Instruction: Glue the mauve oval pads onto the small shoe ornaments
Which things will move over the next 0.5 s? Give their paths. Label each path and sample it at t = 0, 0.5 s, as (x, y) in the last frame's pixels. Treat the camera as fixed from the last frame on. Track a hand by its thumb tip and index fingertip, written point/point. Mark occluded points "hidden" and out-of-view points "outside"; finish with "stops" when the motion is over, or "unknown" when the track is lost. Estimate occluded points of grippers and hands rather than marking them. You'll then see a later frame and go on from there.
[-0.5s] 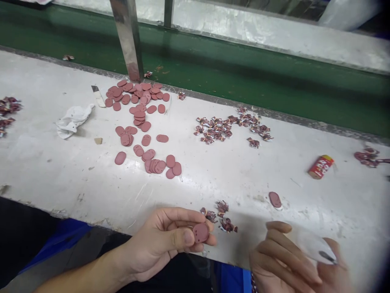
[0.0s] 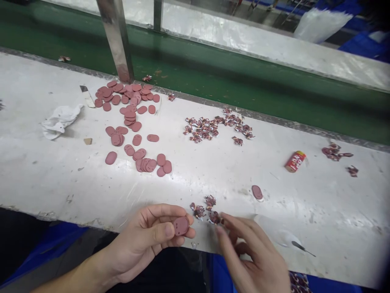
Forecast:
small maroon and silver shoe ornament: (216, 218) (225, 226)
right hand: (225, 235)/(223, 223) (233, 227)/(219, 222)

